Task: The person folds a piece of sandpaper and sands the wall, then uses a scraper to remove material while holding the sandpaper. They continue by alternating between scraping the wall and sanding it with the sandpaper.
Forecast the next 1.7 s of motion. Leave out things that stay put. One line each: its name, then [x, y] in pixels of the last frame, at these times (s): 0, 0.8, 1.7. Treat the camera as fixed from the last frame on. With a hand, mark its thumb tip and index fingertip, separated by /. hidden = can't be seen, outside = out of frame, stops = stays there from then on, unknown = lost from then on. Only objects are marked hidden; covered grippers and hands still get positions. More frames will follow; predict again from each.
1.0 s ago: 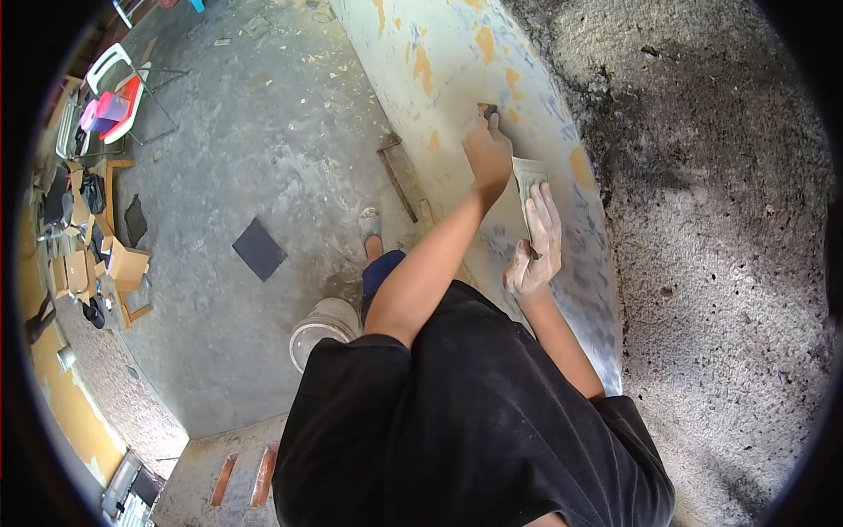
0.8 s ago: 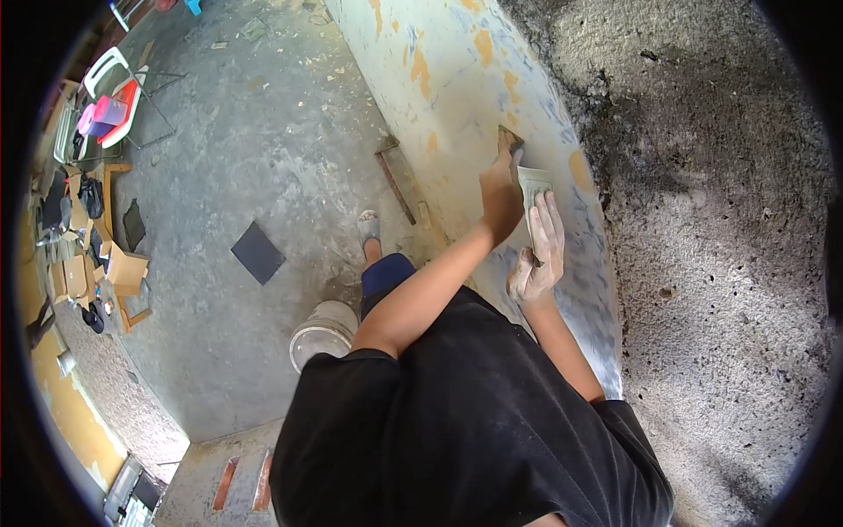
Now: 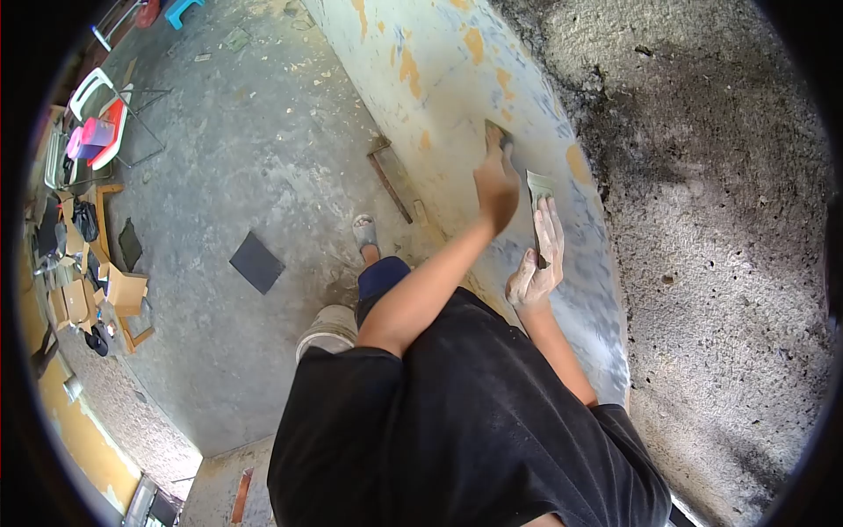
small metal scraper: [498, 136] [481, 109] [494, 116]
left hand: [505, 145]/[498, 125] [490, 111]/[491, 109] [504, 123]/[500, 129]
right hand: [538, 246]/[540, 209] [541, 207]/[539, 185] [554, 225]/[554, 206]

